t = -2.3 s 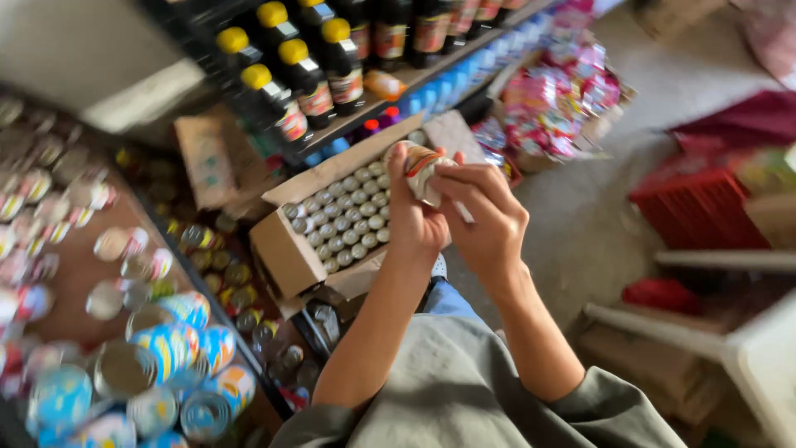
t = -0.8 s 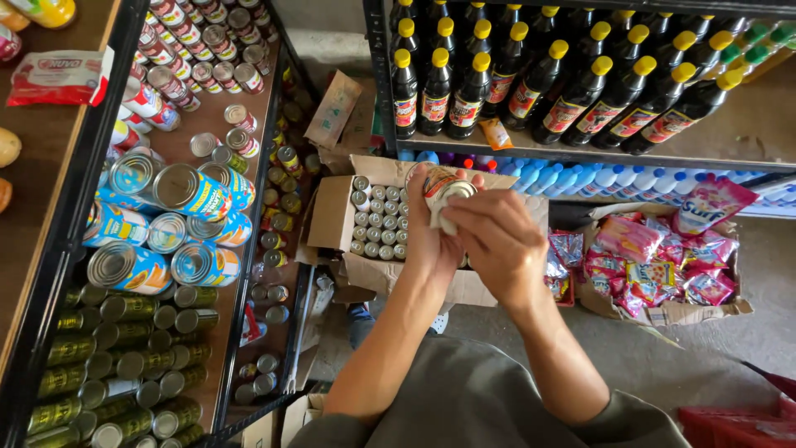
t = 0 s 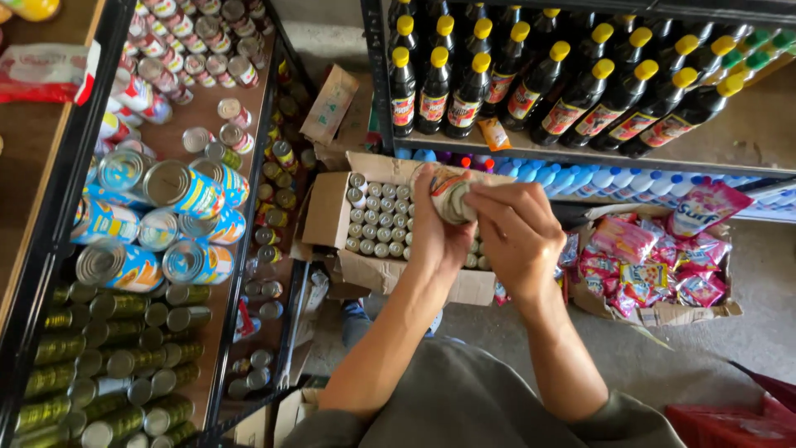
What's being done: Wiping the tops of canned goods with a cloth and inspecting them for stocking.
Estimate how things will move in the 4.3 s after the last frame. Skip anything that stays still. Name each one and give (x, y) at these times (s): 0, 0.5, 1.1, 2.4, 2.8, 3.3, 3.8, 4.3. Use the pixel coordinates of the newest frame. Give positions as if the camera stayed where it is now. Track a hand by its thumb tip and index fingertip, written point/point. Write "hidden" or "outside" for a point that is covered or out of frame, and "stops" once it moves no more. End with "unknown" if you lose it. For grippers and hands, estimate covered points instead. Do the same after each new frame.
small white and orange pull-tab can: (453, 197) (447, 190) (441, 186) (396, 201) (383, 187) (374, 186) stops
white wiping cloth: (461, 203) (431, 215) (433, 205) hidden hidden (395, 210) (409, 123) hidden
left hand: (429, 167)/(451, 180) (420, 163)/(461, 174) (420, 162)/(453, 171) (401, 215)/(397, 194) (381, 200)/(385, 186) (388, 204)/(391, 188) (406, 123)/(406, 107) outside
right hand: (479, 190)/(469, 200) (442, 207)/(431, 213) (446, 191)/(437, 200) (401, 224)/(400, 227) (398, 219)/(397, 206) (393, 199)/(392, 195) (420, 106)/(407, 106) outside

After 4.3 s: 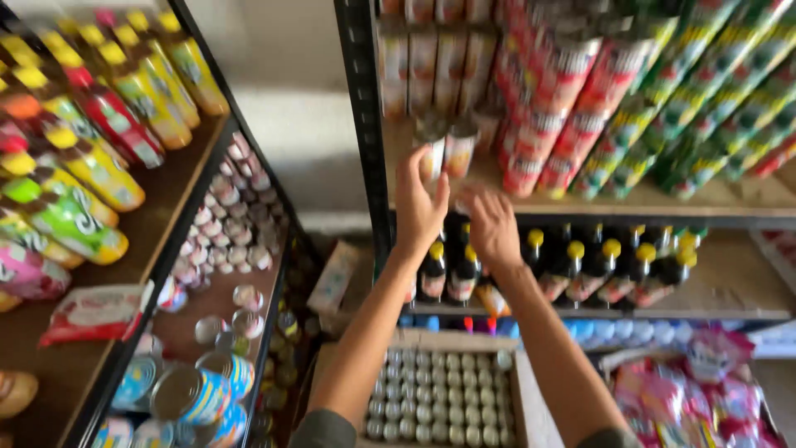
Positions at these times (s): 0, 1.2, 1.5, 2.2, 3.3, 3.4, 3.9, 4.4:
small white and orange pull-tab can: (429, 149) (512, 342) (540, 384) (553, 404) (547, 388) (557, 404) (563, 401) (540, 377)
white wiping cloth: hidden hidden hidden (569, 400) (556, 420) (575, 412) (580, 406) (549, 412)
left hand: (443, 174)/(427, 146) (517, 356)/(511, 332) (529, 374)/(539, 357) (537, 386)/(553, 384) (529, 377)/(533, 367) (550, 387)/(562, 379) (557, 380)/(573, 369) (528, 369)/(537, 357)
right hand: (475, 211)/(459, 196) (525, 425)/(524, 369) outside/(550, 380) (570, 444)/(565, 374) outside/(538, 406) outside/(563, 372) outside/(569, 376) outside/(537, 411)

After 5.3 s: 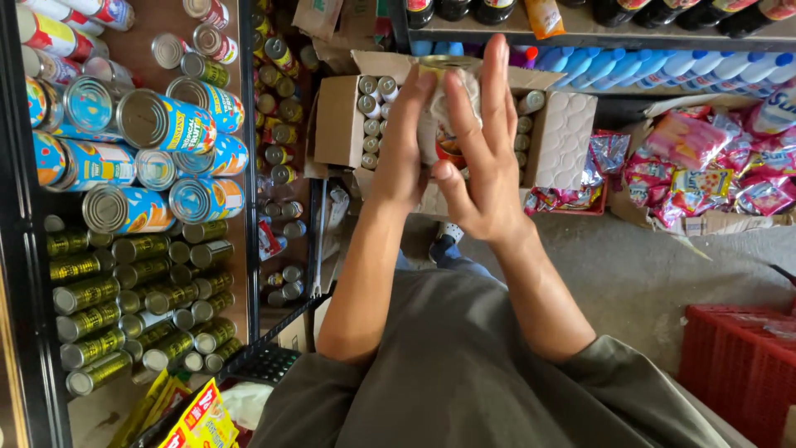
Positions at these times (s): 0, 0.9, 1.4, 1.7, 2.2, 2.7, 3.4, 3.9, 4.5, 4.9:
small white and orange pull-tab can: (445, 109) (476, 66) (447, 45) (448, 46) (450, 35) (462, 35) (470, 37) (471, 35) (458, 26) (442, 31)
white wiping cloth: (455, 106) (464, 88) (441, 48) (432, 57) (456, 25) outside (481, 29) outside (456, 84) (439, 72)
left hand: (428, 74)/(455, 78) (469, 5)/(508, 3) outside (448, 6)/outside outside/(480, 1) (456, 13)/(489, 1) outside/(487, 4) (476, 12)/(511, 24) (440, 3)/(458, 7) (420, 12)/(444, 24)
right hand: (444, 168)/(453, 81) (433, 162)/(459, 57) (410, 126)/(443, 24) (399, 127)/(429, 35) (424, 99)/(456, 1) (442, 80)/outside (450, 99)/(469, 2) (460, 76)/outside (424, 152)/(439, 73) (404, 145)/(418, 62)

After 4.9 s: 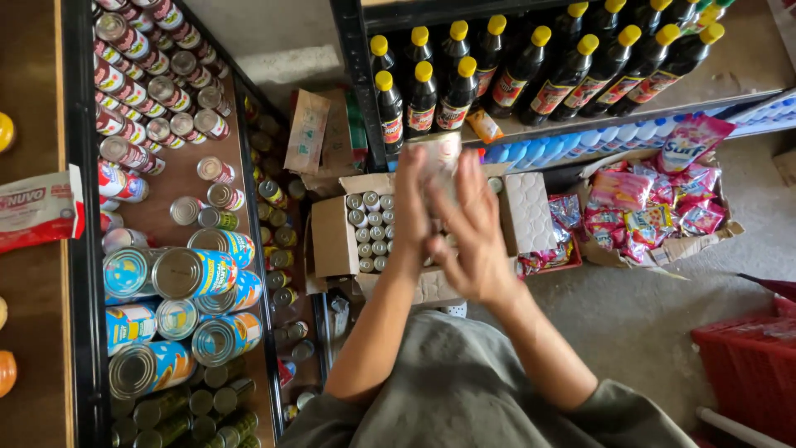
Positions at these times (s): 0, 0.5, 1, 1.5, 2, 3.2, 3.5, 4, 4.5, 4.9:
small white and orange pull-tab can: (438, 162) (441, 165) (449, 167) (457, 166) (457, 166) (450, 181) (444, 168) (456, 178) (460, 175) (452, 173)
white wiping cloth: (444, 189) (443, 194) (457, 165) (471, 145) (472, 148) (462, 165) (445, 197) (464, 183) (481, 154) (466, 162)
left hand: (419, 152)/(435, 155) (416, 149)/(438, 150) (426, 150)/(450, 147) (447, 152)/(465, 147) (447, 156)/(466, 141) (447, 160)/(473, 155) (424, 157)/(436, 142) (446, 152)/(446, 138) (468, 161)/(469, 133) (442, 155)/(462, 146)
right hand: (428, 245)/(426, 185) (430, 253)/(429, 194) (442, 211)/(445, 148) (454, 202)/(457, 134) (454, 209)/(459, 137) (445, 225)/(446, 153) (432, 257)/(428, 195) (454, 233)/(452, 166) (463, 209)/(469, 137) (451, 223)/(450, 151)

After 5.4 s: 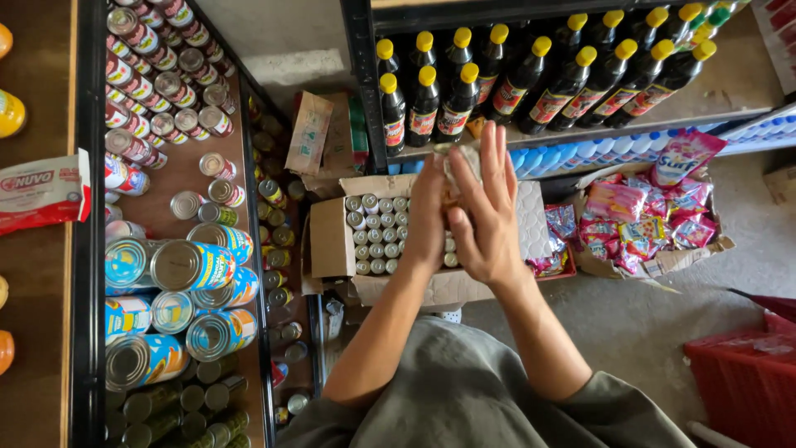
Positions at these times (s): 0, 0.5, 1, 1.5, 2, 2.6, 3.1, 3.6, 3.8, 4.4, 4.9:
small white and orange pull-tab can: (451, 177) (457, 182) (454, 183) (447, 173) (463, 180) (457, 199) (464, 195) (461, 189) (466, 195) (469, 192) (465, 186)
white wiping cloth: (465, 164) (471, 164) (464, 177) (460, 188) (515, 140) (458, 187) (482, 187) (484, 192) (473, 191) (486, 175) (498, 194)
left hand: (451, 160)/(469, 142) (456, 157)/(482, 155) (458, 157)/(461, 137) (444, 157)/(450, 141) (494, 202)/(474, 161) (481, 204)/(469, 169) (478, 187)/(472, 166) (476, 184)/(463, 160) (490, 194)/(477, 165) (489, 193)/(476, 161) (487, 190)/(473, 158)
right hand: (453, 214)/(452, 151) (457, 214)/(457, 151) (450, 222)/(451, 161) (446, 234)/(448, 172) (523, 151)/(510, 117) (471, 195)/(457, 187) (491, 195)/(487, 182) (495, 204)/(484, 192) (503, 197)/(476, 182) (502, 194)/(480, 181) (514, 203)/(492, 194)

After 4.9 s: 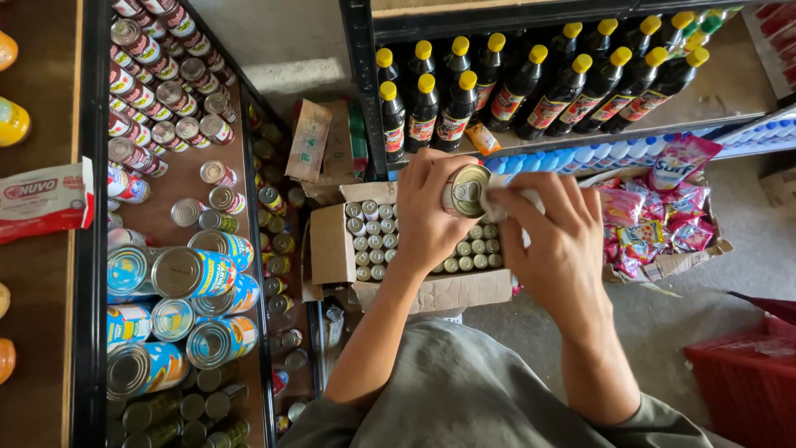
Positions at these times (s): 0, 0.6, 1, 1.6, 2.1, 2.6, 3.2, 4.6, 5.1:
small white and orange pull-tab can: (466, 192) (467, 183) (461, 186) (465, 201) (446, 190) (464, 198) (462, 196) (462, 198) (470, 207)
white wiping cloth: (500, 199) (470, 206) (457, 214) (488, 190) (446, 229) (481, 196) (483, 204) (495, 200) (484, 205)
left hand: (488, 196)/(474, 164) (485, 190)/(470, 158) (477, 192)/(469, 158) (485, 204)/(473, 175) (467, 198)/(451, 162) (471, 185)/(468, 168) (476, 190)/(470, 166) (488, 194)/(471, 170) (484, 191)/(479, 177)
right hand: (516, 208)/(494, 199) (488, 216)/(462, 210) (470, 229)/(456, 216) (499, 202)/(485, 194) (465, 233)/(447, 222) (486, 188)/(476, 185) (480, 191)/(478, 193) (495, 185)/(487, 192) (475, 187)/(476, 188)

